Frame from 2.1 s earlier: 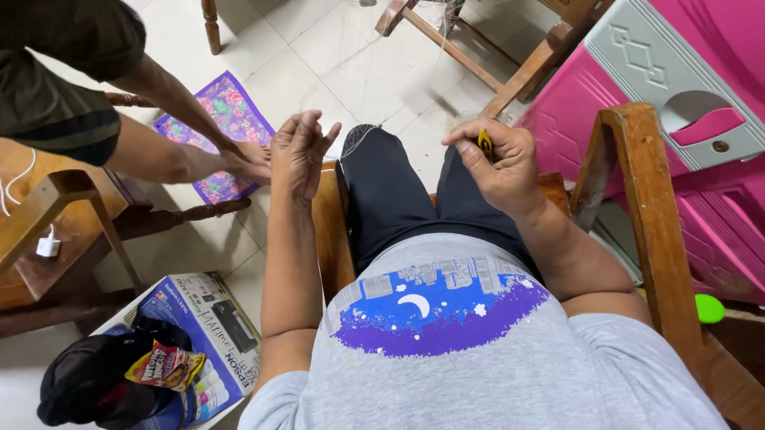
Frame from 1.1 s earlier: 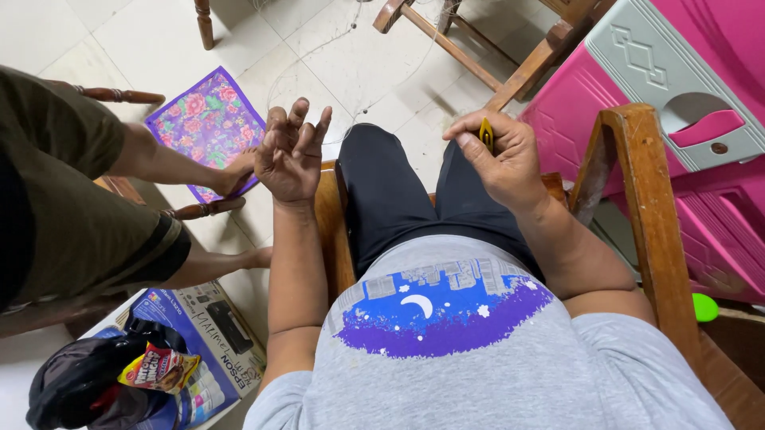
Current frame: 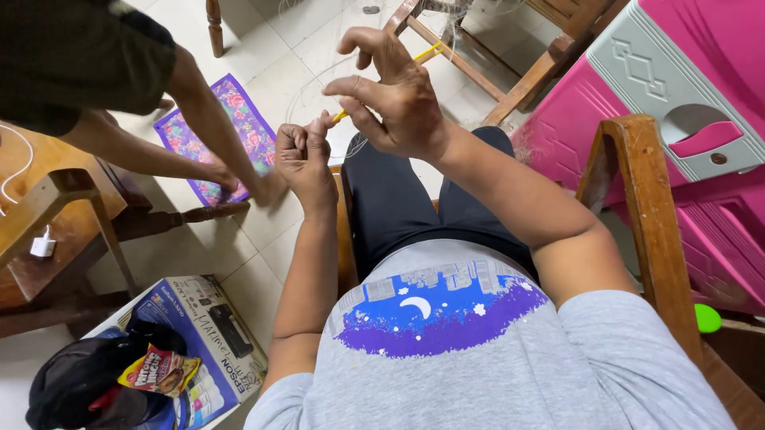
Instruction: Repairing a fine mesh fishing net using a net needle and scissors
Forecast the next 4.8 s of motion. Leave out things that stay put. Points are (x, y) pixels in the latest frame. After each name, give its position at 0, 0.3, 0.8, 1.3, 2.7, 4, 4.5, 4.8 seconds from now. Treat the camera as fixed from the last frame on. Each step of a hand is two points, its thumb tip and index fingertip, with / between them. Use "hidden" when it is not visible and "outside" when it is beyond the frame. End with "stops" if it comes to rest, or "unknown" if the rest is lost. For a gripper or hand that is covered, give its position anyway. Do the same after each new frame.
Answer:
yellow net needle: (388, 81) (390, 83) (375, 112) (351, 147) (457, 202) (373, 146) (377, 134) (370, 139)
fine mesh fishing net: (349, 141) (348, 141) (341, 123) (342, 113) (346, 137) (351, 147) (351, 152) (358, 159)
left hand: (316, 121)/(301, 148) (316, 125)/(303, 149) (339, 132)/(322, 146) (349, 123)/(326, 141) (314, 108)/(291, 125) (275, 162)/(290, 146) (271, 164)/(308, 156) (261, 150)/(315, 157)
right hand: (345, 93)/(327, 90) (345, 94)/(354, 87) (347, 132)/(344, 126) (335, 181)/(323, 179) (416, 209)/(405, 209) (377, 147)/(356, 145) (345, 130)/(346, 130) (350, 140)/(349, 141)

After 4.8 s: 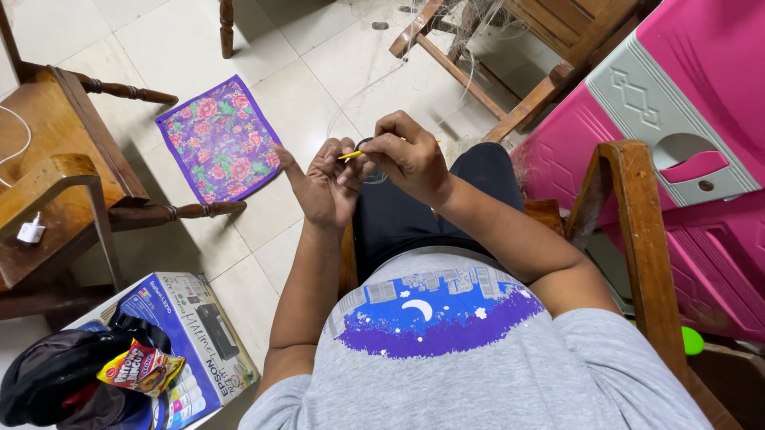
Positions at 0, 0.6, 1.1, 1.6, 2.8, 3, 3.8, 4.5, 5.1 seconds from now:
yellow net needle: (382, 148) (366, 162) (454, 166) (517, 135) (366, 87) (362, 84) (350, 117) (327, 232) (363, 102)
fine mesh fishing net: (369, 167) (364, 142) (360, 149) (357, 149) (351, 157) (359, 162) (354, 166) (356, 148) (325, 142)
left hand: (275, 151)/(326, 162) (309, 143)/(344, 155) (315, 148)/(303, 148) (317, 146)/(302, 145) (281, 172)/(290, 160) (282, 175)/(292, 164) (281, 186)/(291, 166) (291, 184)/(290, 167) (290, 150)/(279, 149)
right hand: (363, 148)/(363, 149) (359, 184)/(357, 180) (431, 176)/(427, 149) (478, 114)/(468, 116) (333, 102)/(331, 118) (332, 107)/(335, 118) (338, 130)/(336, 150) (323, 246)/(319, 245) (291, 12)/(326, 81)

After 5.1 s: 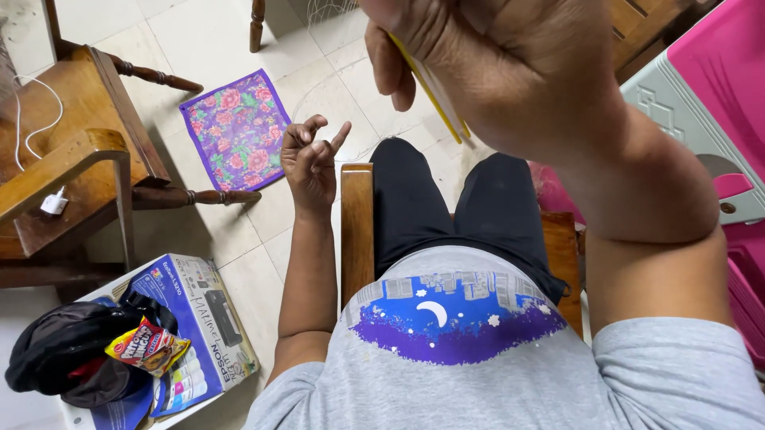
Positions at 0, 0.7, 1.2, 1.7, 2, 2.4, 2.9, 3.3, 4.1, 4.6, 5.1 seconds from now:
yellow net needle: (428, 88) (426, 100) (411, 84) (405, 113) (388, 126) (372, 188) (448, 212) (504, 187) (488, 223) (459, 156) (397, 141)
fine mesh fishing net: (353, 137) (362, 141) (385, 148) (384, 156) (383, 158) (391, 148) (378, 147) (391, 149) (395, 152) (394, 156) (392, 162)
left hand: (318, 142)/(307, 141) (342, 128)/(328, 140) (346, 136)/(331, 145) (353, 142)/(340, 147) (365, 144)/(346, 147) (367, 141)/(346, 150) (353, 131)/(331, 143) (355, 133)/(340, 143) (367, 144)/(345, 143) (367, 150)/(347, 149) (365, 156)/(347, 152)
right hand: outside/(391, 67) (361, 2)/(367, 71) (380, 92)/(381, 98) (378, 115)/(377, 129) (368, 135)/(367, 133) (378, 217)/(369, 216) (431, 217)/(425, 211) (461, 179)/(452, 177) (449, 226)/(442, 223) (458, 164)/(446, 143) (395, 134)/(396, 137)

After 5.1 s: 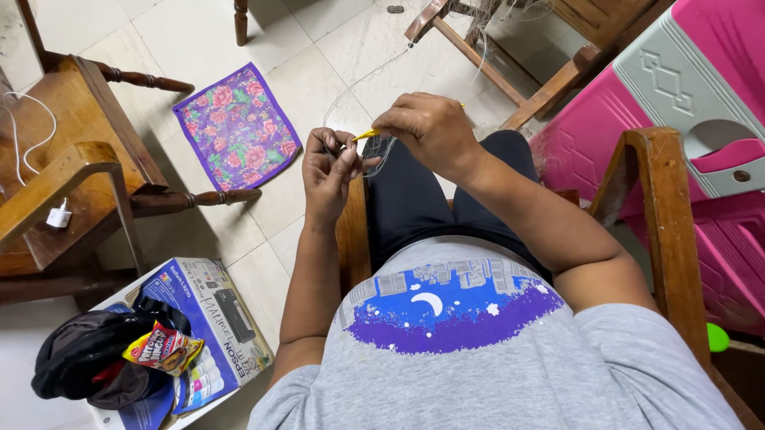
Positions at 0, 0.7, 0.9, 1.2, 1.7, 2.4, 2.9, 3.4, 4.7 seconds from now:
yellow net needle: (380, 131) (384, 139) (386, 137) (390, 134) (385, 140) (366, 145) (429, 166) (448, 145) (519, 112)
fine mesh fishing net: (378, 154) (379, 161) (379, 161) (377, 156) (377, 159) (374, 133) (379, 140) stops
left hand: (349, 149)/(331, 147) (354, 154)/(340, 148) (354, 153)/(341, 148) (353, 152)/(339, 148) (358, 153)/(344, 149) (373, 151)/(359, 143) (351, 143)/(333, 144) (344, 143)/(328, 145) (364, 157)/(330, 157)
right hand: (377, 125)/(379, 128) (379, 138)/(381, 135) (381, 138)/(388, 133) (389, 133)/(400, 128) (380, 139)/(400, 135) (369, 141)/(364, 123) (427, 170)/(432, 166) (435, 151)/(428, 131) (459, 105)/(463, 112)

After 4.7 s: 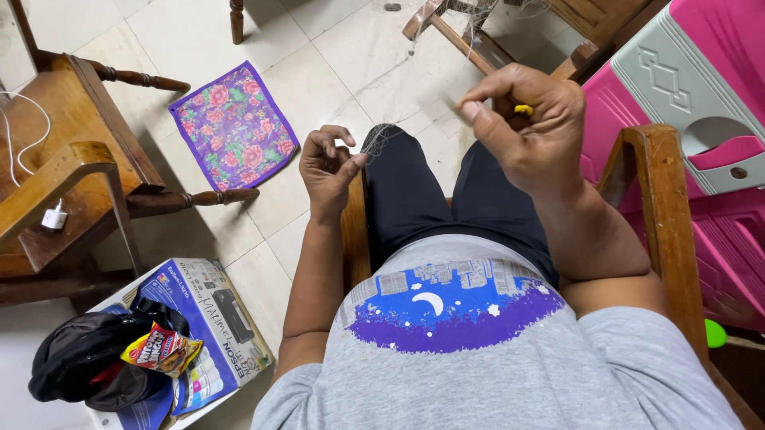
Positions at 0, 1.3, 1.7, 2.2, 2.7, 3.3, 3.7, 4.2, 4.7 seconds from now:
yellow net needle: (522, 110) (407, 132) (406, 136) (375, 147) (475, 134) (490, 204) (480, 191) (476, 201) (470, 189)
fine mesh fishing net: (377, 139) (371, 150) (372, 150) (374, 131) (370, 140) (371, 140) (372, 144) (359, 141) (377, 149)
left hand: (364, 155)/(330, 156) (336, 133)/(347, 145) (341, 137)/(350, 146) (355, 140)/(365, 151) (329, 127)/(335, 140) (327, 127)/(319, 134) (338, 132)/(348, 108) (279, 138)/(299, 162) (276, 167)/(296, 164)
right hand: (462, 103)/(466, 110) (372, 132)/(376, 122) (374, 137)/(381, 129) (363, 150)/(360, 146) (478, 139)/(477, 131) (464, 205)/(460, 208) (446, 195)/(443, 198) (449, 199)/(443, 203) (445, 190)/(438, 191)

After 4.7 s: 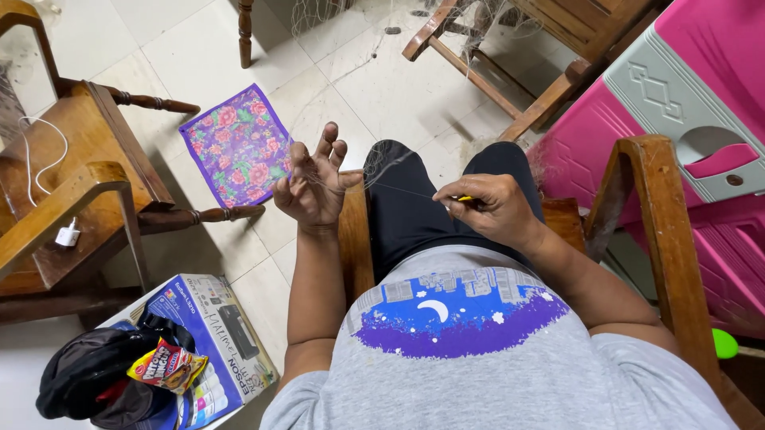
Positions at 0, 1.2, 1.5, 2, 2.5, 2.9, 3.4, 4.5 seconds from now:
yellow net needle: (466, 198) (460, 184) (475, 193) (434, 126) (383, 103) (365, 129) (392, 179) (371, 151)
left hand: (281, 181)/(300, 178) (275, 200)/(291, 175) (302, 190)/(301, 174) (316, 186)/(297, 170) (320, 191)/(307, 172) (331, 187)/(315, 165) (330, 172)/(305, 161) (355, 166)/(333, 167)
right hand: (442, 200)/(436, 201) (443, 185)/(436, 185) (449, 195)/(441, 197) (415, 124)/(384, 116) (362, 101)/(360, 127) (332, 145)/(340, 147) (406, 186)/(393, 179) (373, 153)/(371, 149)

